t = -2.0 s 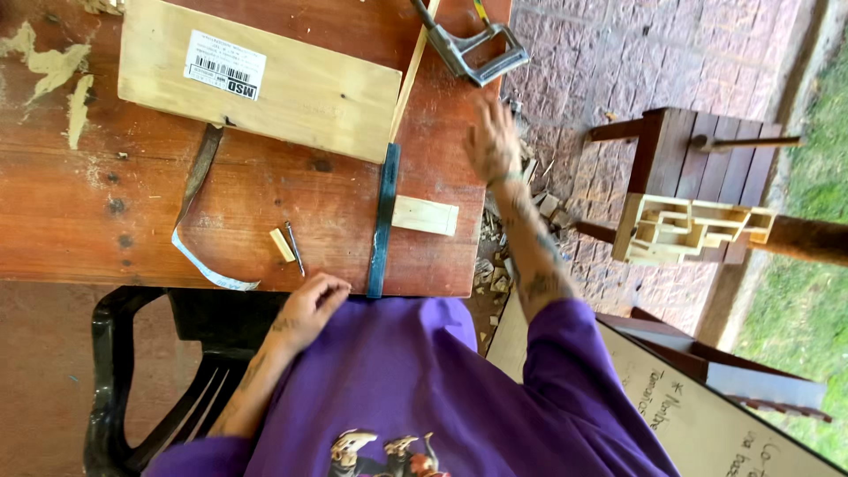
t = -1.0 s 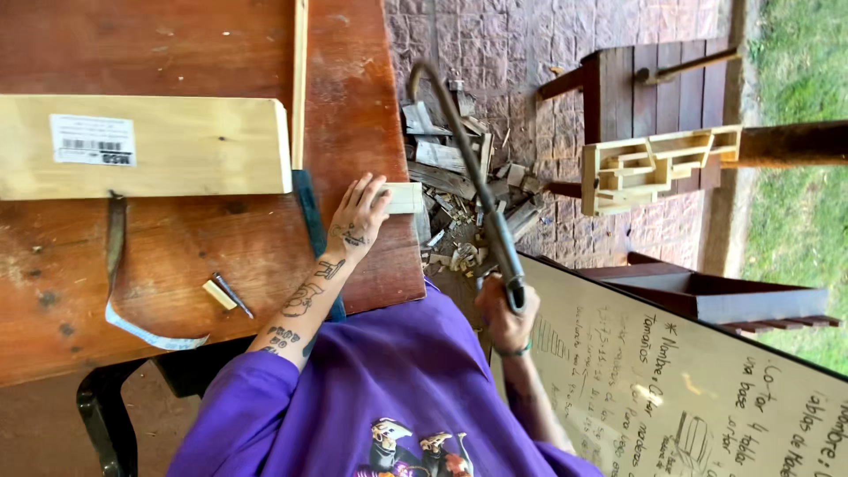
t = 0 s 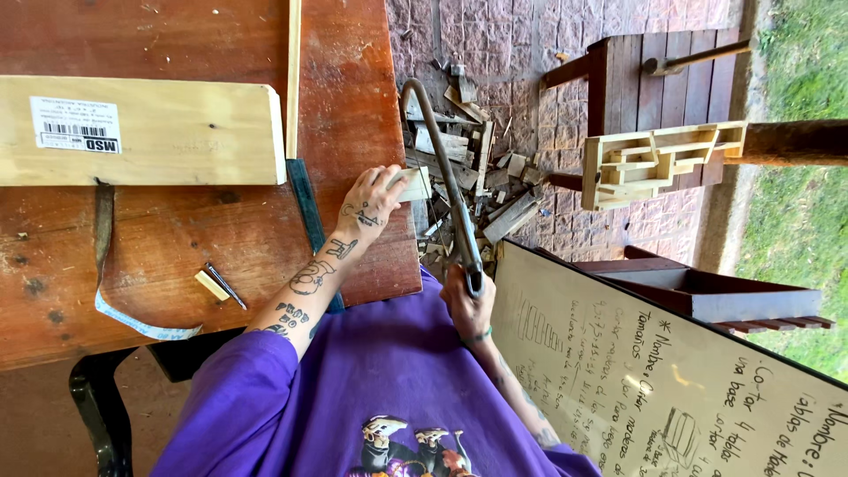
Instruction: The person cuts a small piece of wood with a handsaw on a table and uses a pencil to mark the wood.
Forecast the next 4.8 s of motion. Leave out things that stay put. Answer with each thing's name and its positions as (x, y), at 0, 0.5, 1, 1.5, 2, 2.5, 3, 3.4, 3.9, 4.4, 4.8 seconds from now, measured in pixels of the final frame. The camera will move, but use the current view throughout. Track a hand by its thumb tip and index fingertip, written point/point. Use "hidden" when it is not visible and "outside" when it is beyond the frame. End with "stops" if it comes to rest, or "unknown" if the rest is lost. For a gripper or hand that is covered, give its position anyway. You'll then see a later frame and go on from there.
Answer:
metal-frame hacksaw: (447, 186) (446, 194) (446, 196) (449, 190) (444, 183) (449, 183) (453, 189) (444, 167) (443, 175) (444, 182) (440, 166)
right hand: (452, 267)/(455, 300) (456, 278)/(452, 307) (448, 290)/(448, 319) (451, 288)/(451, 315) (448, 275)/(446, 302) (453, 273)/(449, 295) (456, 279)/(455, 306) (444, 245)/(444, 271) (445, 266)/(446, 293) (444, 276)/(442, 303) (438, 248)/(435, 272)

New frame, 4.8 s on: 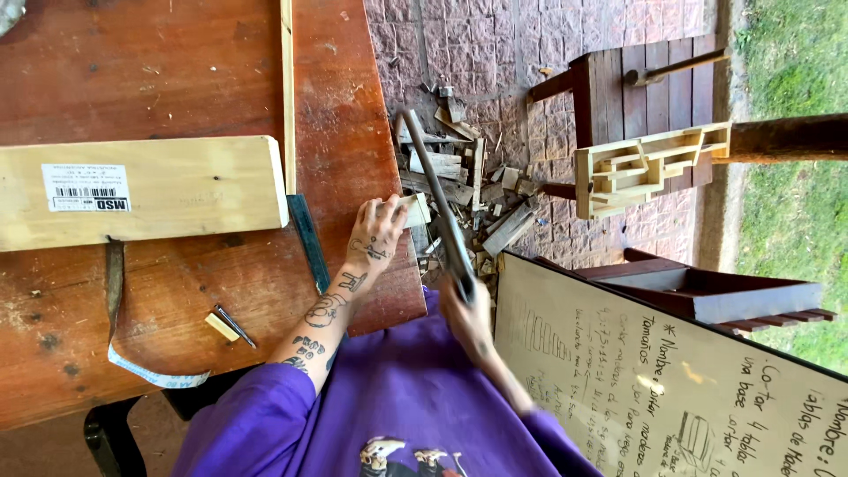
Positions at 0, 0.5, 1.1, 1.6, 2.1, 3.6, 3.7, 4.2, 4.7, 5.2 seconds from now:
metal-frame hacksaw: (439, 201) (439, 206) (437, 206) (427, 181) (427, 173) (422, 163) (442, 210) (449, 222) stops
right hand: (442, 279)/(441, 302) (446, 289)/(447, 315) (440, 299)/(440, 318) (430, 259)/(429, 279) (430, 241)/(430, 259) (424, 226)/(423, 243) (451, 293)/(448, 319) (456, 318)/(458, 336) (456, 320)/(458, 346) (460, 317)/(470, 339)

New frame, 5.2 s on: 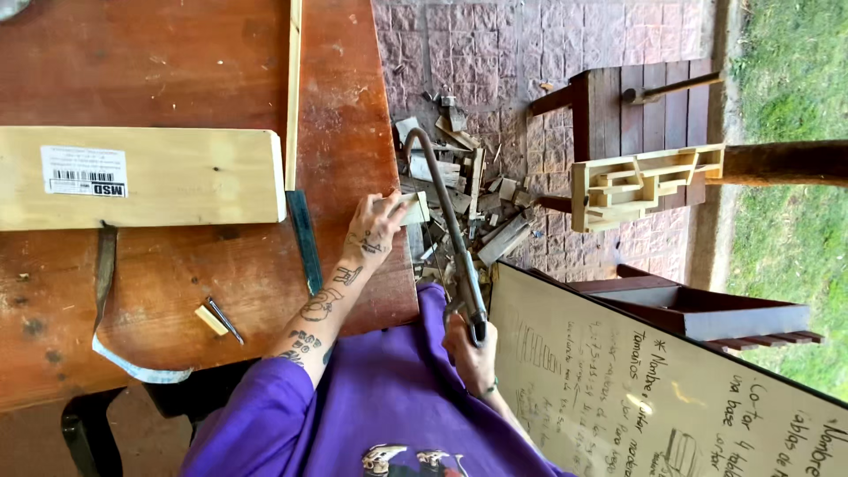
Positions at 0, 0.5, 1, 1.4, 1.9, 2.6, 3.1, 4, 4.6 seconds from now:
metal-frame hacksaw: (448, 225) (451, 225) (447, 208) (452, 186) (414, 145) (437, 210) (436, 187) (442, 216) (440, 200)
small pale wood block: (403, 211) (404, 210) (407, 212) (414, 237) (378, 201) (398, 195) stops
left hand: (386, 220)/(411, 199) (398, 228)/(404, 209) (400, 229)/(409, 211) (412, 249)/(421, 237) (392, 168)/(391, 173) (389, 167)/(391, 170) (393, 161)/(393, 174) (388, 166)/(391, 168) (396, 160)/(395, 172)
right hand: (452, 317)/(461, 339) (452, 315)/(453, 338) (445, 285)/(441, 306) (446, 244)/(447, 261) (411, 215)/(408, 233) (436, 292)/(439, 316) (433, 271)/(433, 291) (439, 303)/(443, 326) (435, 281)/(441, 300)

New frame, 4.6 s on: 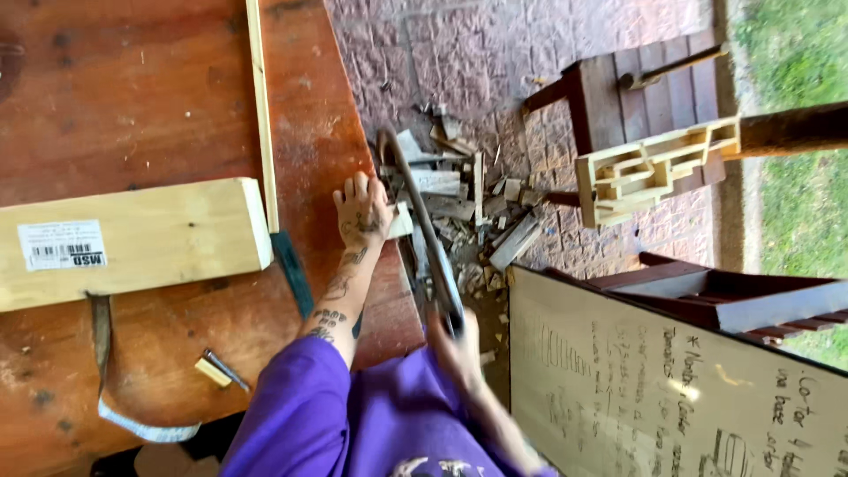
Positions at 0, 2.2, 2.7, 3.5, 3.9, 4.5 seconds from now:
metal-frame hacksaw: (424, 228) (391, 195) (394, 197) (396, 193) (423, 256) (399, 200)
small pale wood block: (386, 223) (370, 245) (370, 245) (379, 244) stops
right hand: (429, 314)/(437, 334) (396, 250)/(410, 269) (397, 252)/(411, 271) (405, 262)/(407, 277) (432, 339)/(435, 358) (406, 275)/(409, 295)

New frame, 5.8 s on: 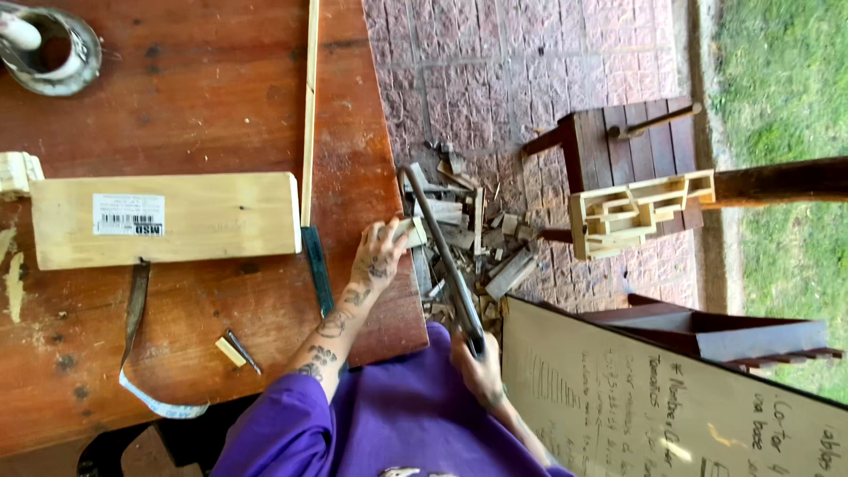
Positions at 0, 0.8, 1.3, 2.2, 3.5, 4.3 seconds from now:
metal-frame hacksaw: (443, 256) (437, 237) (434, 249) (426, 201) (435, 202) (423, 190)
small pale wood block: (401, 236) (407, 238) (402, 233) (402, 227) (414, 244) (398, 218)
left hand: (403, 248)/(409, 230) (408, 247)/(407, 236) (406, 248)/(405, 233) (408, 240)/(405, 227) (413, 254)/(421, 238) (388, 192)/(381, 191)
right hand: (453, 336)/(456, 355) (439, 307)/(442, 325) (438, 326)/(443, 342) (432, 267)/(435, 280) (439, 263)/(441, 279) (422, 265)/(422, 281)

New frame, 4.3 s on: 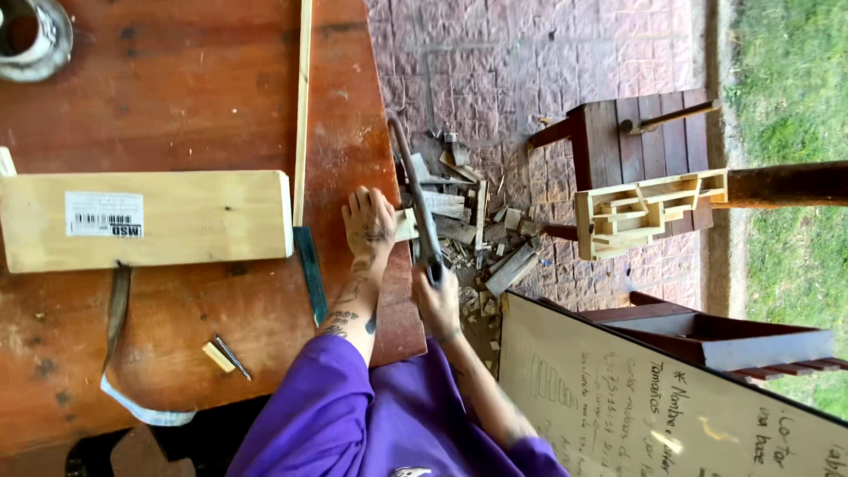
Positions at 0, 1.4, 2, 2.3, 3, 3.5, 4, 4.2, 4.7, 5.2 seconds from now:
metal-frame hacksaw: (417, 199) (430, 223) (438, 232) (428, 211) (419, 200) (423, 218) (431, 221) (425, 226) (433, 231) (431, 236)
left hand: (381, 199)/(374, 198) (388, 196)/(384, 208) (390, 197)/(385, 208) (386, 196)/(383, 206) (387, 195)/(382, 205) (390, 193)/(384, 202) (408, 236)/(392, 219) (412, 233)/(393, 224) (415, 238)/(396, 221) (413, 232)/(398, 218)
right hand: (418, 280)/(417, 298) (429, 301)/(434, 319) (437, 308)/(441, 326) (430, 275)/(431, 294) (425, 292)/(428, 308) (431, 319)/(435, 337) (438, 315)/(442, 332) (436, 321)/(440, 337) (440, 326)/(446, 342) (445, 332)/(441, 337)

